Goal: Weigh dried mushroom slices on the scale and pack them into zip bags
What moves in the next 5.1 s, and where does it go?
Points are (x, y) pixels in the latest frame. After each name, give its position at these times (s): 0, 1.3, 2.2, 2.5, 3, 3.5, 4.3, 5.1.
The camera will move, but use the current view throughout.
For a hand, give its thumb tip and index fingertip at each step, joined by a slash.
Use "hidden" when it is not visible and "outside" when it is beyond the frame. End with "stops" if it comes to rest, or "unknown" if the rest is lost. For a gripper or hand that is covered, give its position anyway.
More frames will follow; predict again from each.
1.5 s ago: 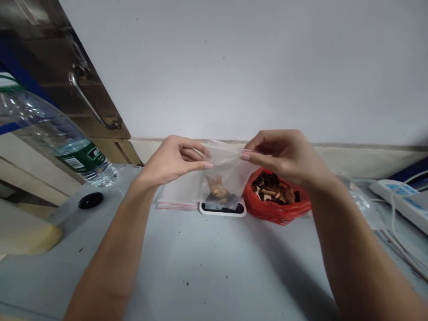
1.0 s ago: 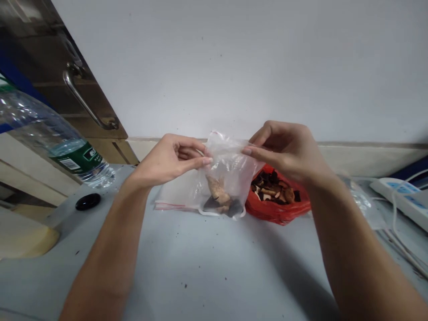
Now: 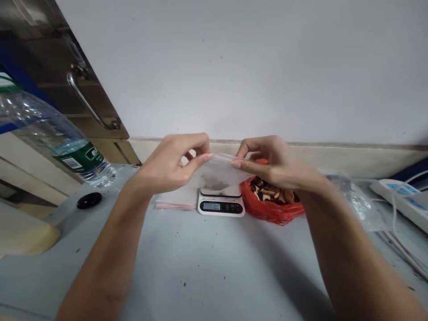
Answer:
clear zip bag with mushroom slices: (221, 174) (386, 139) (350, 190) stops
left hand: (211, 156)/(203, 165) (287, 178)/(290, 187) (242, 180)/(246, 188) (238, 178)/(241, 185) (236, 178)/(237, 184) (232, 178)/(234, 184) (235, 181)/(237, 186) (230, 182)/(233, 186)
right hand: (222, 168)/(243, 171) (383, 153)/(351, 131) (265, 196)/(267, 189) (259, 194)/(260, 174) (262, 199)/(258, 189) (268, 197)/(260, 188) (273, 190)/(275, 198) (290, 178)/(279, 180)

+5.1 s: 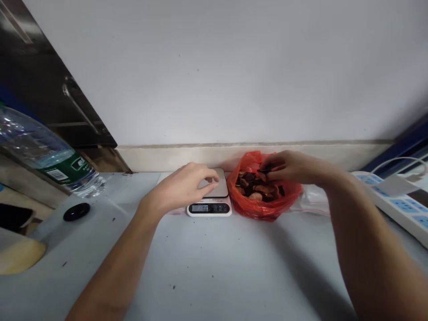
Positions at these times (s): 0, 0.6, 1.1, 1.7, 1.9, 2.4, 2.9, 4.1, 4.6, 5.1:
clear zip bag: hidden hidden hidden hidden (165, 197) (166, 193) (167, 183) (189, 171) (185, 183) (188, 184)
handful of dried mushroom slices: (269, 168) (218, 163) (205, 184) (208, 185) (208, 185) (208, 185) (208, 185) (208, 185) (205, 182) (208, 179)
left hand: (213, 184)/(217, 188) (186, 180)/(189, 177) (177, 187)/(182, 180) (168, 211)/(171, 199) (161, 209)/(170, 203) (158, 193)/(168, 195) (155, 182)/(169, 181) (193, 189)/(196, 152) (191, 201)/(190, 172) (195, 203)/(192, 180)
right hand: (269, 177)/(261, 179) (224, 170)/(215, 168) (211, 186)/(199, 181) (214, 177)/(208, 167) (222, 178)/(212, 170) (225, 173)/(218, 166) (229, 168)/(226, 169) (202, 156)/(204, 163) (208, 191)/(202, 190) (215, 184)/(202, 182)

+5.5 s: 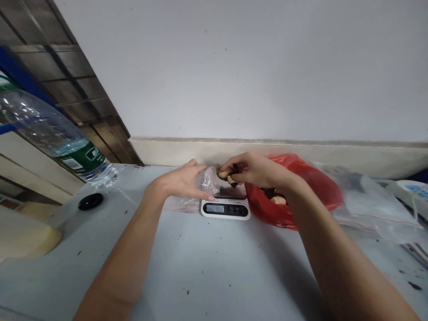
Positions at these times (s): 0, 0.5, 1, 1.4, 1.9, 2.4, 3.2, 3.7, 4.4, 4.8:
clear zip bag: (206, 180) (207, 173) (204, 168) (233, 187) (229, 178) (226, 186) (222, 165) (219, 156) (255, 157) (260, 158)
handful of dried mushroom slices: (227, 174) (221, 167) (198, 185) (230, 207) (228, 195) (218, 203) (212, 181) (205, 171) (246, 174) (244, 169)
left hand: (217, 201)/(210, 177) (222, 191)/(217, 168) (214, 174)/(217, 148) (222, 157)/(218, 149) (220, 151)/(218, 159) (232, 152)/(230, 160) (219, 131)/(208, 140) (215, 124)/(213, 131) (234, 170)/(231, 156) (237, 159)/(235, 152)
right hand: (234, 177)/(219, 178) (219, 178)/(216, 167) (230, 162)/(218, 158) (225, 155)/(240, 158) (235, 163)/(248, 159) (227, 159)/(231, 165) (248, 155)/(253, 162) (262, 157)/(263, 155) (260, 154)/(242, 151) (265, 159)/(257, 166)

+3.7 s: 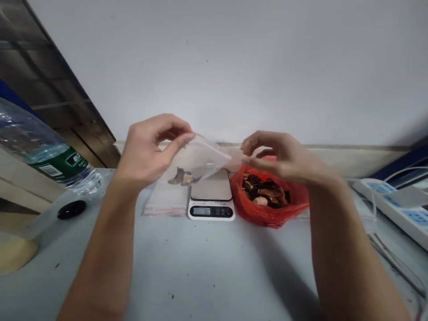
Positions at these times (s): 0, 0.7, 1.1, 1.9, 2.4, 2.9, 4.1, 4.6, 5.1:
clear zip bag: (199, 162) (232, 163) (236, 163) (246, 163) (244, 162) (326, 118) hidden (331, 184) (331, 184)
handful of dried mushroom slices: (183, 177) (219, 179) (218, 174) (226, 171) (226, 168) (300, 120) hidden (326, 174) (326, 174)
left hand: (194, 132)/(192, 139) (215, 175)/(213, 161) (217, 165)/(216, 158) (230, 157)/(229, 144) (228, 154)/(226, 142) (253, 162)/(252, 161) (244, 196)/(243, 205) (240, 196)/(239, 203) (244, 199)/(241, 206)
right hand: (241, 163)/(242, 160) (237, 160)/(224, 157) (242, 165)/(237, 171) (254, 163)/(256, 160) (252, 161)/(256, 162) (356, 118)/(340, 111) (263, 194)/(272, 193) (262, 204)/(253, 196) unknown

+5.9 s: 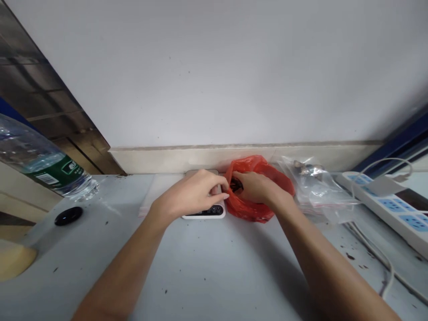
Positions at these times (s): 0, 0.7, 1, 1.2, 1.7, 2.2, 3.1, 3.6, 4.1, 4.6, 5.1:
clear zip bag: hidden hidden hidden hidden hidden hidden hidden (159, 199) (160, 192) (163, 189) (163, 194)
handful of dried mushroom slices: hidden hidden (257, 177) (257, 170) (202, 179) (206, 186) stops
dark dried mushroom slice: hidden hidden hidden hidden hidden (188, 205) (182, 179) hidden hidden hidden hidden
left hand: (226, 196)/(225, 203) (220, 196)/(221, 201) (215, 194)/(215, 196) (200, 193)/(205, 188) (179, 195)/(182, 189) (182, 201)/(180, 197) (181, 185)/(173, 187) (163, 211)/(167, 199) (154, 192)/(164, 186) (156, 195)/(171, 187) (154, 204)/(172, 196)
right hand: (240, 190)/(232, 186) (256, 191)/(242, 191) (258, 188)/(245, 185) (256, 180)/(243, 175) (208, 183)/(196, 184) (205, 183)/(197, 181) (204, 173)/(205, 172) (241, 170)/(239, 172) (208, 173)/(202, 171) (243, 175)/(241, 180) (244, 181)/(242, 181)

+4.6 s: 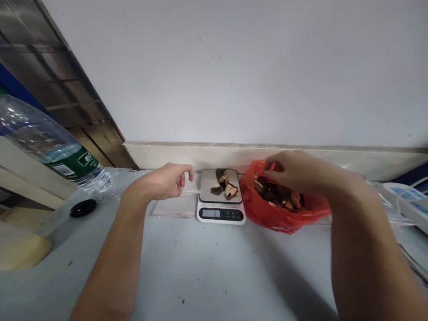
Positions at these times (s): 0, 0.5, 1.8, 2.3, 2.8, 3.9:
clear zip bag: (179, 187) (180, 193) (178, 193) (179, 193) (182, 184) (190, 179)
small dark mushroom piece: hidden hidden (222, 176) (231, 167) hidden hidden
left hand: (172, 194)/(187, 186) (171, 203)/(187, 195) (169, 200)/(188, 195) (169, 200)/(187, 195) (176, 186)/(187, 180) (193, 194)/(195, 162)
right hand: (270, 178)/(269, 184) (268, 184)/(268, 184) (223, 179)/(222, 177) (235, 165)/(234, 164) (267, 174)/(263, 174) (218, 190)/(215, 172)

